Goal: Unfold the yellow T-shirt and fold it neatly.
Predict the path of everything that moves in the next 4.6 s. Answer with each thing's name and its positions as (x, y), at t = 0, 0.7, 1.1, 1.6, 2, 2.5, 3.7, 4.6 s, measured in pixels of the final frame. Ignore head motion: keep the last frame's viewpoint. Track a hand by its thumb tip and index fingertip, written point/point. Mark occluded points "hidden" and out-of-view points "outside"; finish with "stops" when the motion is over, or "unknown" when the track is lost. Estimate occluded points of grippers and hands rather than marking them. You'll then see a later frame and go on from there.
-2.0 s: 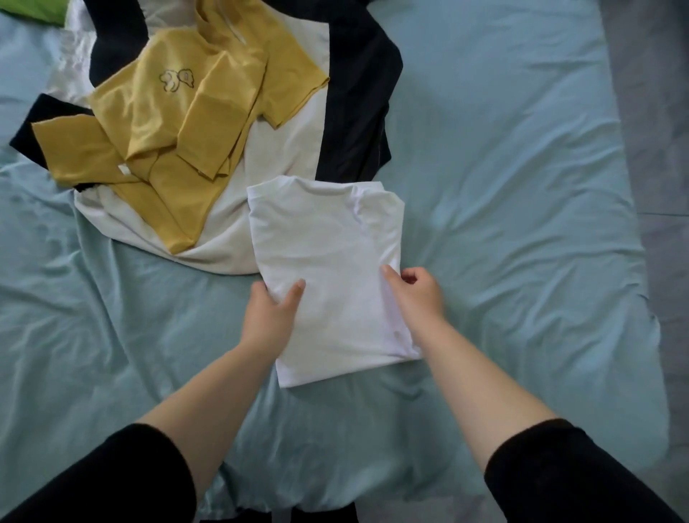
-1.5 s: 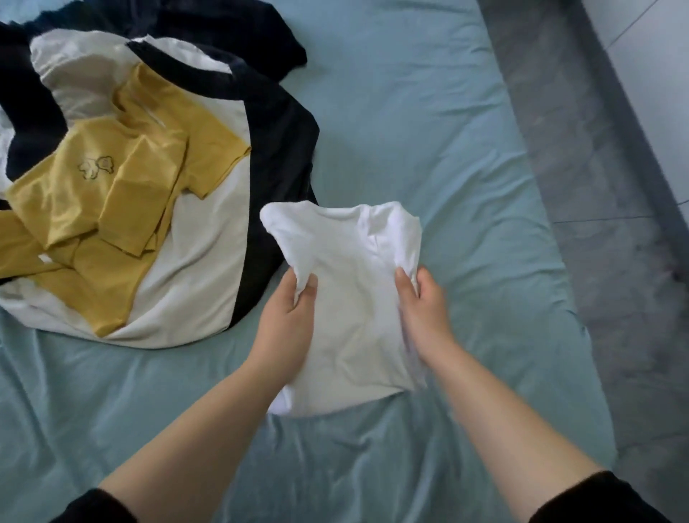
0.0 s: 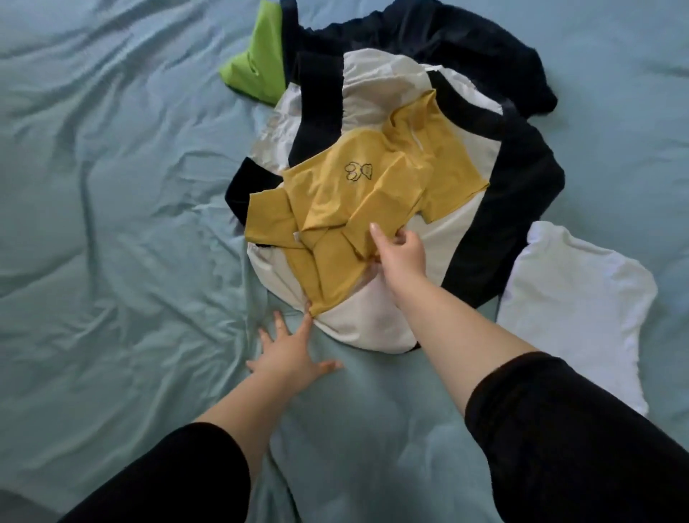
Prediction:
yellow T-shirt: (361, 199) (332, 365) (336, 473) (313, 461) (338, 493) (315, 430) (363, 334) (350, 366)
left hand: (344, 360)/(309, 301) (344, 360)/(306, 320) (322, 437)/(333, 458) (250, 452)/(276, 464) (256, 472)/(254, 445) (207, 377)/(224, 368) (305, 423)/(292, 416) (236, 449)/(237, 440)
right hand: (369, 224)/(388, 230) (349, 448)/(322, 429) (430, 468)/(409, 468) (424, 459)/(413, 463) (455, 457)/(440, 469) (431, 393)/(425, 398) (351, 484)/(351, 501) (434, 514)/(433, 522)

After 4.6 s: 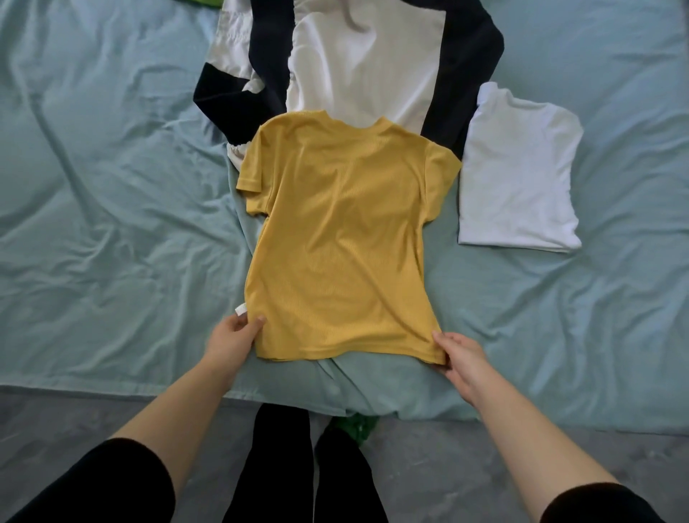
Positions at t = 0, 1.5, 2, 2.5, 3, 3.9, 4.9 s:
yellow T-shirt: (344, 239) (346, 280) (341, 276) (344, 279) (336, 267) (346, 275) (355, 264)
left hand: (264, 316)/(262, 315) (266, 235)/(232, 213) (229, 185)/(237, 196) (253, 194)/(245, 205) (205, 185)/(212, 193) (400, 231)/(362, 170) (455, 178)/(445, 149)
right hand: (430, 332)/(431, 337) (315, 300)/(328, 247) (284, 229)/(297, 191) (286, 217)/(298, 186) (278, 191)/(286, 159) (442, 216)/(441, 230) (464, 213)/(484, 179)

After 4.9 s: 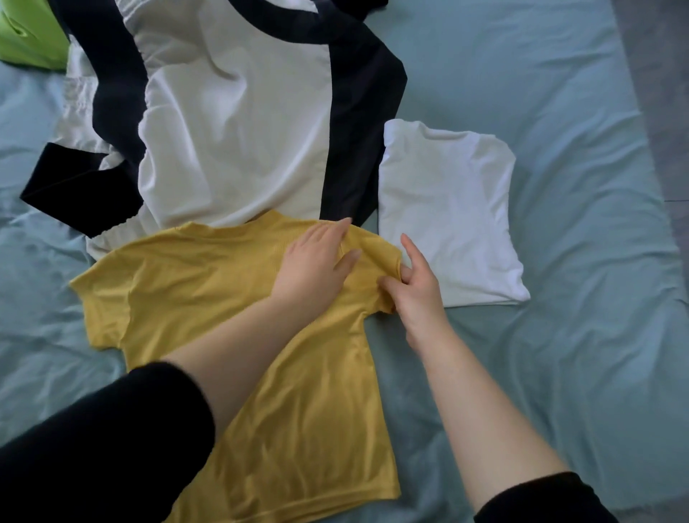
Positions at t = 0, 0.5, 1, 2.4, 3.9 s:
yellow T-shirt: (256, 364) (277, 364) (258, 360) (258, 360) (241, 309)
left hand: (359, 246)/(346, 210) (407, 231)/(390, 238) (366, 237)/(370, 213) outside/(222, 512) (144, 265)/(137, 263)
right hand: (382, 281)/(402, 234) (383, 278)/(403, 248) (359, 322)/(357, 296) (352, 504)/(317, 474) (345, 238)/(345, 255)

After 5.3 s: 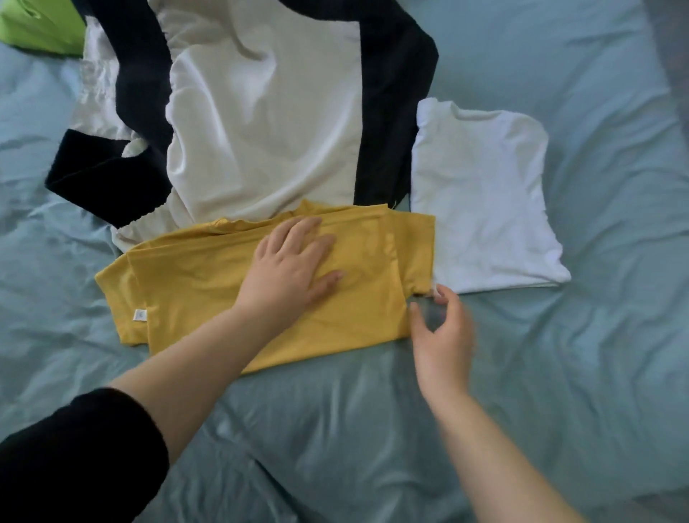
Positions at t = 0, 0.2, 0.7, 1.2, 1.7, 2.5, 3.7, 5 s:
yellow T-shirt: (274, 286) (300, 289) (314, 305) (290, 294) (293, 297) (270, 292) (213, 294) (200, 305)
left hand: (344, 268)/(333, 237) (400, 217)/(410, 206) (412, 227)/(425, 228) (358, 233)/(368, 245) (390, 243)/(365, 243) (265, 317)/(262, 290) (137, 335)/(124, 326) (170, 319)/(159, 328)
right hand: (413, 306)/(435, 289) (413, 286)/(428, 291) (399, 277)/(423, 284) (400, 289)/(407, 282) (411, 321)/(402, 302) (298, 344)/(275, 300) (102, 318)/(149, 276) (149, 263)/(153, 271)

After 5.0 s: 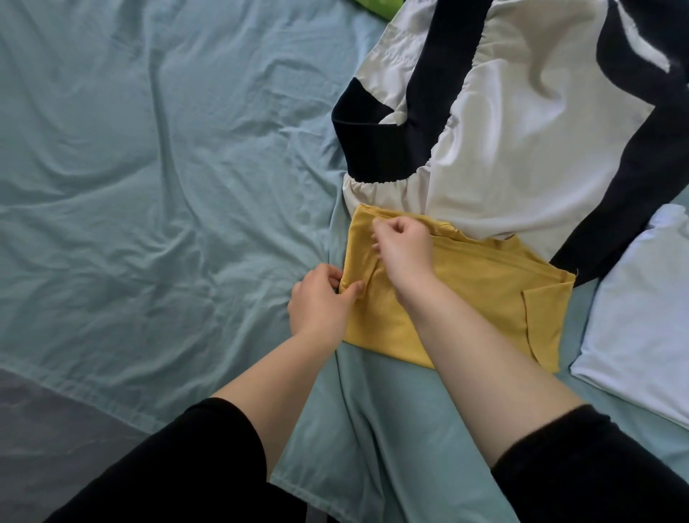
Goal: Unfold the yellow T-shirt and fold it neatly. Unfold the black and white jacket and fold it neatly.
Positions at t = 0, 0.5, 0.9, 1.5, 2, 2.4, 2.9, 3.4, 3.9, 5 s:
yellow T-shirt: (454, 297) (507, 311) (561, 327) (616, 344) (616, 344) (579, 347) outside outside outside outside
black and white jacket: (522, 124) (522, 124) (522, 124) (522, 124) (522, 124) (522, 124) (522, 124) (522, 124) (522, 124) (470, 241)
left hand: (359, 277)/(344, 279) (427, 319)/(424, 311) (545, 350)/(544, 340) (545, 324)/(544, 308) (514, 363)/(511, 293) (479, 315)/(460, 320) (657, 337)/(678, 342) (638, 335)/(635, 277) (611, 388)/(624, 318) (371, 351)/(363, 313)
right hand: (376, 224)/(375, 233) (431, 256)/(431, 267) (559, 282)/(552, 285) (581, 293)/(593, 273) (506, 397)/(535, 361) (538, 324)/(538, 353) outside/(686, 411) outside (648, 367)/(681, 343) (370, 415)/(370, 400)

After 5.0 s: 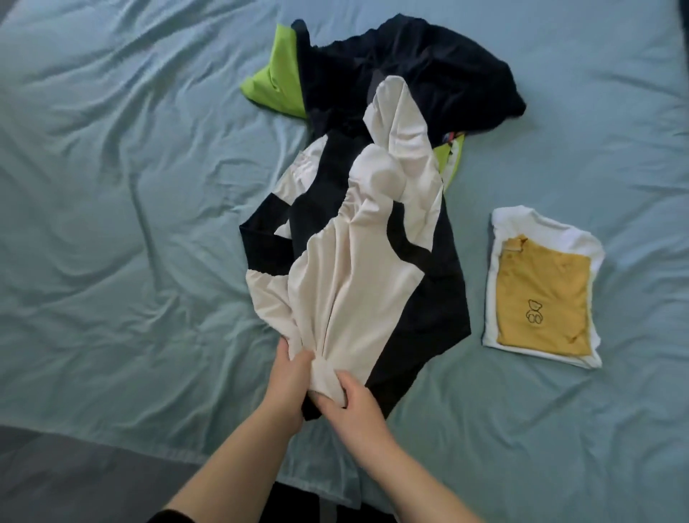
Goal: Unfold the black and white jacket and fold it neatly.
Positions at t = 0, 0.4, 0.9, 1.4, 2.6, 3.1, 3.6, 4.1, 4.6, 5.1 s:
black and white jacket: (361, 264) (334, 309) (304, 335) (314, 321) outside hidden outside (248, 395) (302, 321) (306, 287)
left hand: (312, 353)/(305, 329) (273, 350)/(294, 365) (302, 504)/(290, 364) (236, 336)/(256, 341) outside unknown
right hand: (308, 390)/(308, 382) (420, 351)/(431, 381) (365, 366)/(345, 359) (416, 347)/(440, 307) outside/(650, 520) unknown

